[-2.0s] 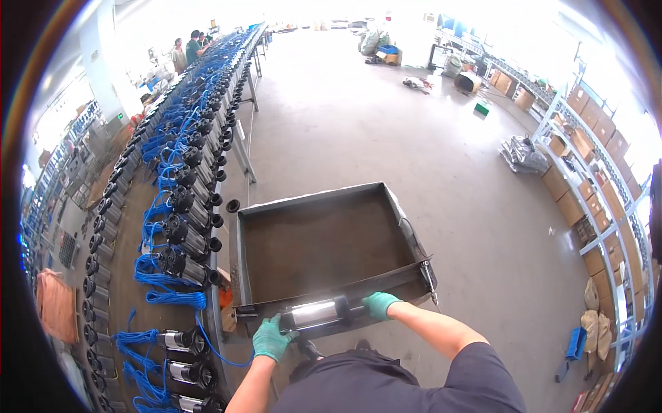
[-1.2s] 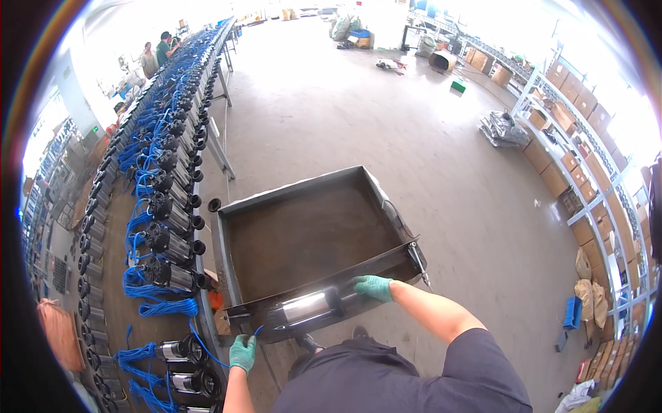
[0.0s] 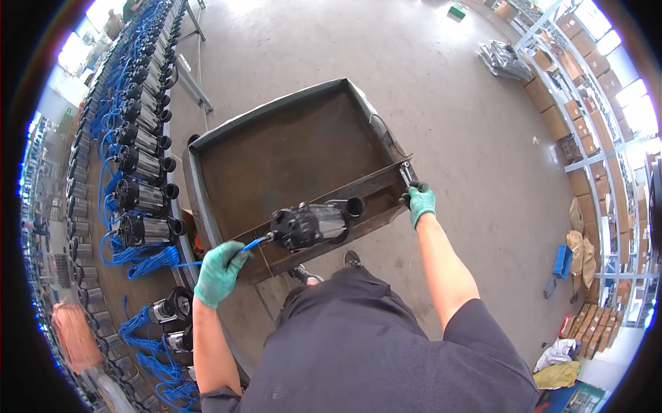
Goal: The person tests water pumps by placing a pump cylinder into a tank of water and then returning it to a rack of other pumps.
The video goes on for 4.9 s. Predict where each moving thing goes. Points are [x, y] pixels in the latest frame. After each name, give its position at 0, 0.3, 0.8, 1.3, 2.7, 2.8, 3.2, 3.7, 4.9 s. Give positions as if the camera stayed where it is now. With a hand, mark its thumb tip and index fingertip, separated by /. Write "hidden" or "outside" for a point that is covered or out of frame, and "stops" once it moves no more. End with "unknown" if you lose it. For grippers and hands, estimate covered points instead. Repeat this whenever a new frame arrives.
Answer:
steel and black water pump with blue cable: [312, 225] [324, 219] [321, 225] [322, 223] [207, 246] [188, 256] [159, 270] [157, 278] [157, 278]
metal water tank cart: [292, 170] [292, 170] [292, 170] [292, 170] [292, 170] [292, 170] [292, 170] [292, 170] [282, 157]
left hand: [249, 253]/[249, 254] [270, 238]/[268, 233] [275, 245]/[272, 238] [269, 248]/[263, 244] [156, 275]/[156, 274] [146, 284]/[146, 284] [133, 291]/[131, 291] [157, 276]/[151, 271] [221, 190]/[219, 204]
right hand: [412, 188]/[412, 183] [388, 194]/[393, 190] [349, 217]/[353, 214] [351, 216]/[356, 213] [210, 237]/[215, 236] [186, 246]/[193, 244] [156, 258]/[168, 253] [233, 203]/[242, 207] [336, 135]/[343, 141]

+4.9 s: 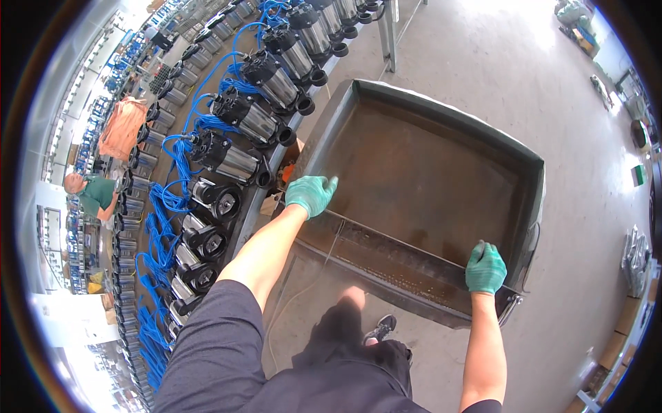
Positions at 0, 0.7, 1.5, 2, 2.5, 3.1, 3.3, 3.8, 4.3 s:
steel and black water pump with blue cable: [228, 158] [228, 158] [228, 158] [228, 158] [228, 158] [230, 157] [255, 161] [401, 171] [416, 189]
metal water tank cart: [419, 196] [436, 149] [441, 143] [441, 147] [452, 148] [446, 144] stops
left hand: [335, 180]/[323, 186] [367, 113]/[354, 126] [375, 113]/[362, 126] [374, 115]/[364, 128] [325, 98]/[322, 98] [196, 134]/[212, 143] [226, 136]/[241, 153] [324, 107]/[339, 119] [354, 155]/[359, 165]
right hand: [481, 242]/[481, 250] [508, 171]/[509, 180] [508, 169]/[510, 178] [507, 177]/[508, 184] [512, 174]/[516, 184] [510, 169]/[516, 178] [489, 151]/[492, 155] [425, 209]/[421, 186] [450, 181]/[456, 175]

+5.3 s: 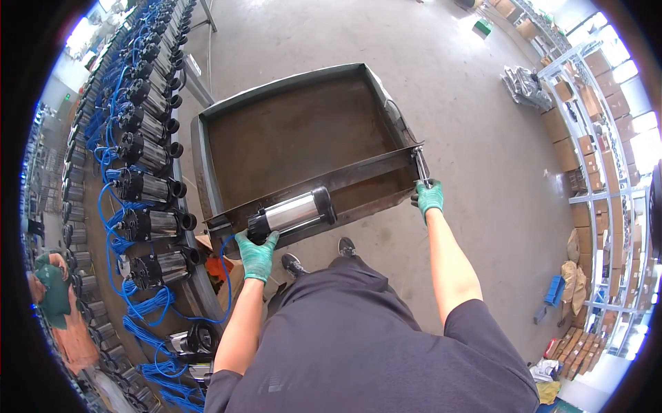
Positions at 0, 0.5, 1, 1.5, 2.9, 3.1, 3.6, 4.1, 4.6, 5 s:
metal T-handle test fitting: [415, 198] [375, 186] [351, 199] stops
right hand: [416, 181]/[423, 183] [390, 188]/[388, 188] [358, 195]/[356, 196] [353, 187]/[352, 194] [351, 186]/[357, 208] [350, 187]/[353, 205] [350, 189]/[349, 194] [348, 191]/[355, 194] [345, 189]/[348, 194] [348, 186]/[349, 190]

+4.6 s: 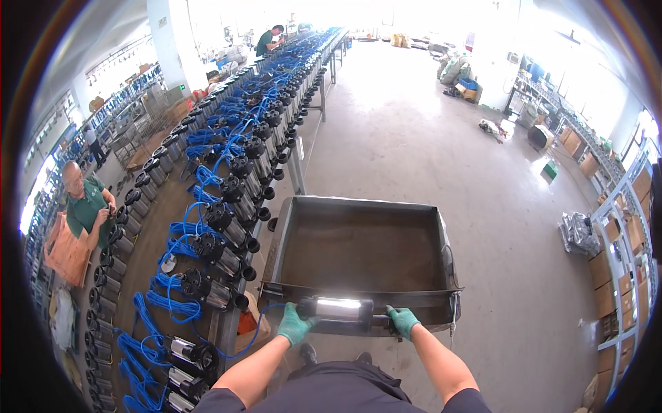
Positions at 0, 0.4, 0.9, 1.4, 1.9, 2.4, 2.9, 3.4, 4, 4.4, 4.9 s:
metal T-handle test fitting: [272, 292] [272, 292] [272, 292] [272, 292] [272, 292] [272, 292] [272, 292] [272, 292] [272, 292] [277, 293] [285, 303]
air nozzle gun with hose: [455, 309] [455, 309] [455, 309] [451, 300] [423, 328] [403, 331] [401, 331] [459, 306] [453, 308] stops
left hand: [318, 319]/[301, 307] [318, 318]/[302, 305] [317, 321]/[301, 308] [315, 321]/[300, 307] [312, 322]/[297, 307] [313, 322]/[297, 307] [314, 322]/[297, 307] [314, 322]/[299, 306] [289, 306]/[281, 297] [263, 295]/[267, 287] [274, 298]/[276, 298]
right hand: [385, 310]/[385, 315] [388, 309]/[387, 313] [402, 307]/[404, 309] [449, 304]/[458, 304] [420, 311]/[419, 311] [402, 311]/[396, 314] [401, 312]/[396, 315] [458, 298]/[461, 298] [386, 291]/[392, 287] [365, 295]/[368, 294] [368, 295]/[370, 297]

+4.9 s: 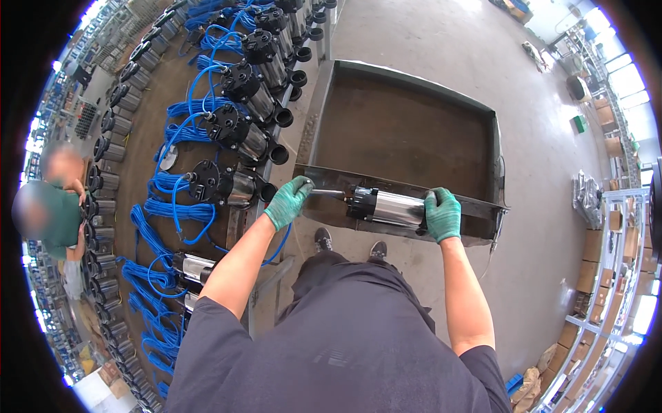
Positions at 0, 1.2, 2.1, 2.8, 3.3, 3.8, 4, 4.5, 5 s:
left hand: [312, 187]/[313, 186] [320, 199]/[325, 189] [316, 206]/[313, 200] [316, 199]/[314, 191] [314, 192]/[317, 192] [314, 204]/[317, 202] [315, 208]/[319, 199] [313, 203]/[304, 207] [308, 201]/[309, 192]

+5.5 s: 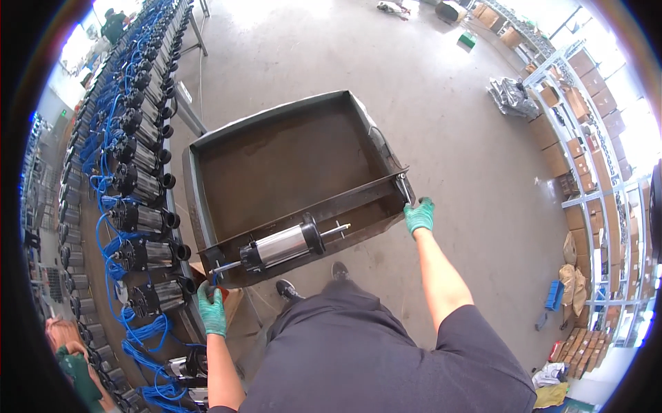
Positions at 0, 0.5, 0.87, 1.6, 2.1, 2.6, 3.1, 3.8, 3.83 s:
steel and black water pump with blue cable: [281, 247] [281, 247] [281, 247] [293, 245] stops
air nozzle gun with hose: [407, 192] [312, 226] [231, 277] [211, 284] [214, 282] [211, 283] [318, 238] [406, 191] [403, 190]
left hand: [218, 290]/[209, 279] [265, 262]/[244, 238] [210, 258]/[219, 255] [211, 262]/[218, 270] [214, 261]/[221, 271] [205, 263]/[212, 269] [267, 224]/[271, 217] [231, 301]/[215, 291] [232, 303]/[218, 293]
right hand: [409, 202]/[420, 198] [318, 253]/[319, 248] [270, 276]/[263, 260] [296, 222]/[296, 220] [296, 225]/[295, 222] [295, 229]/[293, 224] [332, 255]/[337, 247] [406, 203]/[411, 198] [400, 203]/[406, 197]

